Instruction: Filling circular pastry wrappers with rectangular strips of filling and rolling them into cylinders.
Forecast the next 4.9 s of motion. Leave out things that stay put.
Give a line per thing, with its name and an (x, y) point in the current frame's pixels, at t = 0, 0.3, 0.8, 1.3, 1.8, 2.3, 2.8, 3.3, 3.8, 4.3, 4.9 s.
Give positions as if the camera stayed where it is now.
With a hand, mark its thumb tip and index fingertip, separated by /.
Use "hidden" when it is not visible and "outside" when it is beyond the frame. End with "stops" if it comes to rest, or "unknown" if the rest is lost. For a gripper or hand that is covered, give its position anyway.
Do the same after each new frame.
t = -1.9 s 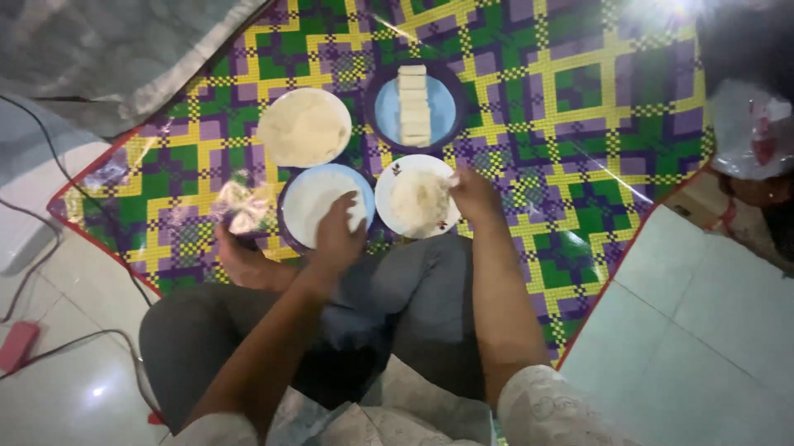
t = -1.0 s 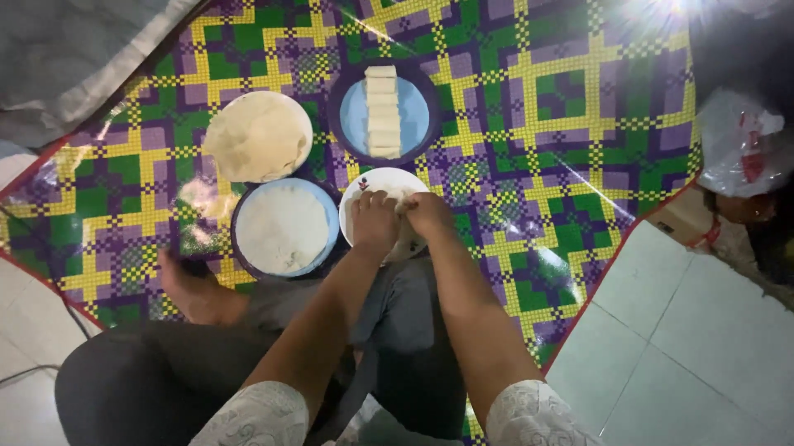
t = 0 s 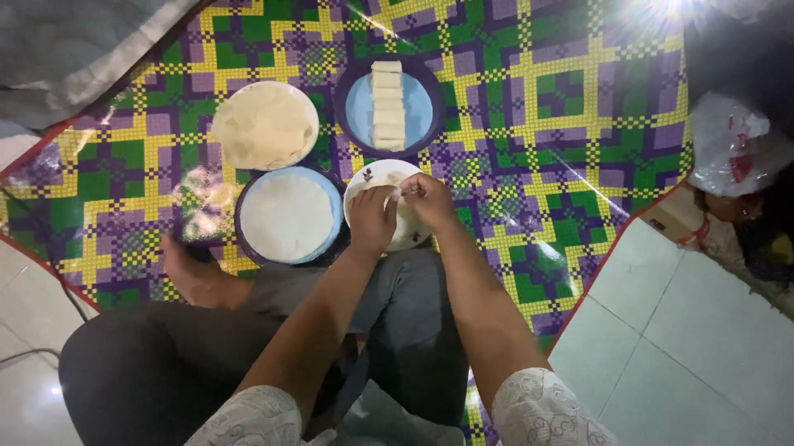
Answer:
pinch of white filling: (396, 196) (385, 201) (347, 228) (304, 243) (290, 238) (287, 244) (285, 246) (289, 247) stops
left hand: (395, 199)/(394, 191) (384, 204)/(383, 197) (342, 233)/(343, 224) (282, 249)/(287, 240) (270, 247)/(285, 236) (271, 249)/(287, 233) (271, 249)/(283, 232) (315, 245)/(318, 231) (384, 207)/(372, 198) (384, 216)/(374, 214) (377, 213)/(379, 204)
right hand: (408, 197)/(402, 189) (390, 206)/(387, 191) (360, 226)/(359, 221) (326, 249)/(326, 240) (295, 244)/(298, 237) (293, 261)/(290, 240) (296, 249)/(294, 243) (431, 186)/(434, 183) (411, 193)/(406, 190) (388, 213)/(383, 202) (391, 214)/(382, 202)

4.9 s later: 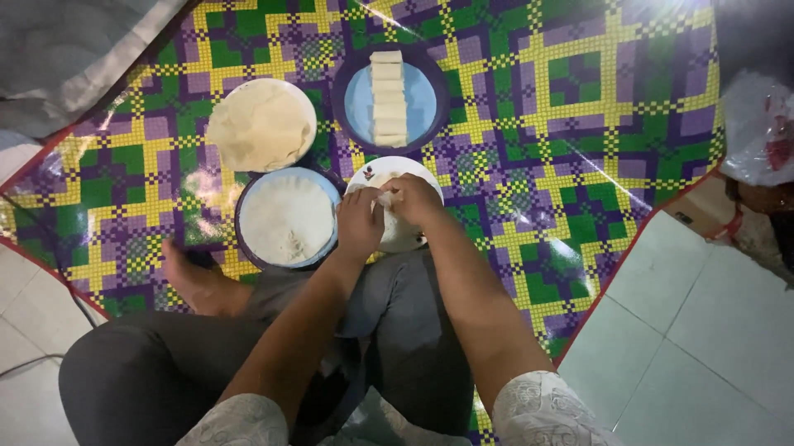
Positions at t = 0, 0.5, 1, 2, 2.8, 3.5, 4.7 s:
pinch of white filling: (385, 199) (378, 194) (280, 219) (274, 248) hidden hidden hidden
left hand: (378, 203)/(380, 194) (372, 198)/(376, 189) (274, 223)/(274, 215) (261, 261)/(266, 240) (270, 248)/(276, 234) (407, 210)/(401, 189) (398, 208)/(396, 187)
right hand: (394, 204)/(384, 192) (384, 197)/(384, 192) (288, 223)/(285, 215) (287, 250)/(279, 236) (360, 190)/(352, 174) (415, 195)/(413, 187) (402, 181)/(413, 190)

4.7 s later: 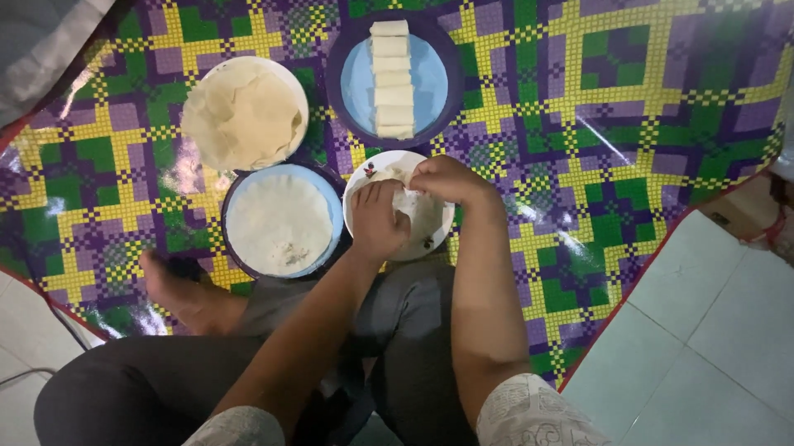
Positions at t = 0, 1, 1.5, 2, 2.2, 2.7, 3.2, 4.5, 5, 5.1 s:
round white pastry wrapper: (279, 224) (279, 224) (279, 224) (279, 224) (279, 224) (279, 224) (279, 224) (279, 224) (252, 212) (251, 211)
pinch of white filling: (408, 190) (404, 188) (403, 187) (403, 183) (415, 176) (409, 178) (373, 192) (260, 244) hidden hidden
left hand: (404, 211)/(402, 187) (401, 198)/(399, 183) (405, 191)/(397, 182) (395, 195)/(395, 182) (386, 204)/(393, 173) (407, 189)/(402, 180) (372, 202)/(365, 194) (245, 258)/(250, 236) (241, 258)/(236, 252) (240, 257)/(233, 256)
right hand: (410, 184)/(422, 193) (408, 176)/(414, 188) (408, 175)/(412, 186) (418, 168)/(416, 170) (423, 164)/(420, 166) (415, 166)/(414, 173) (378, 183)/(378, 187) (277, 246)/(276, 240) (254, 264)/(242, 249) (251, 265)/(242, 254)

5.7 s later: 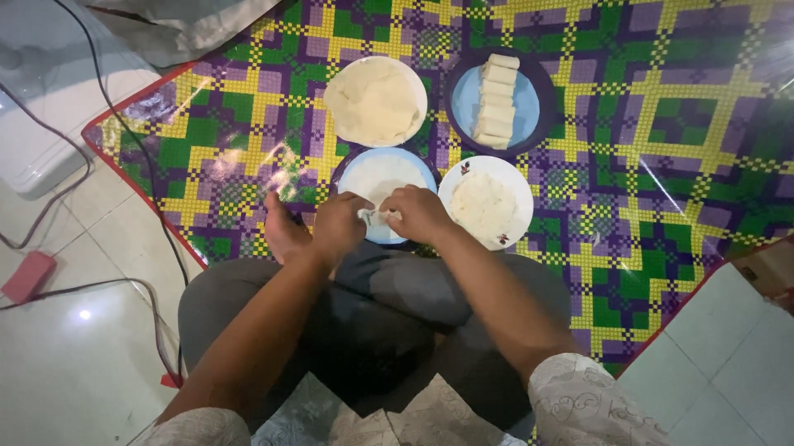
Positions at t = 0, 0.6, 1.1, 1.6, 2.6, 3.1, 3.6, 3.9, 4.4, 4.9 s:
left hand: (361, 222)/(370, 211) (359, 228)/(382, 209) (360, 231)/(386, 208) (357, 222)/(374, 205) (360, 222)/(375, 213) (361, 221)/(376, 213) (362, 222)/(374, 216) (363, 221)/(374, 216) (367, 229)/(379, 216) (369, 226)/(380, 212)

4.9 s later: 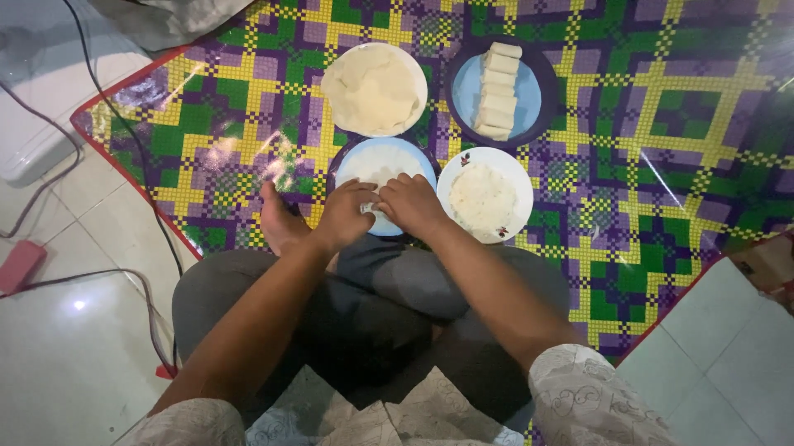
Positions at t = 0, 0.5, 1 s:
left hand: (371, 217)/(382, 203) (374, 220)/(388, 189) (355, 176)/(376, 189)

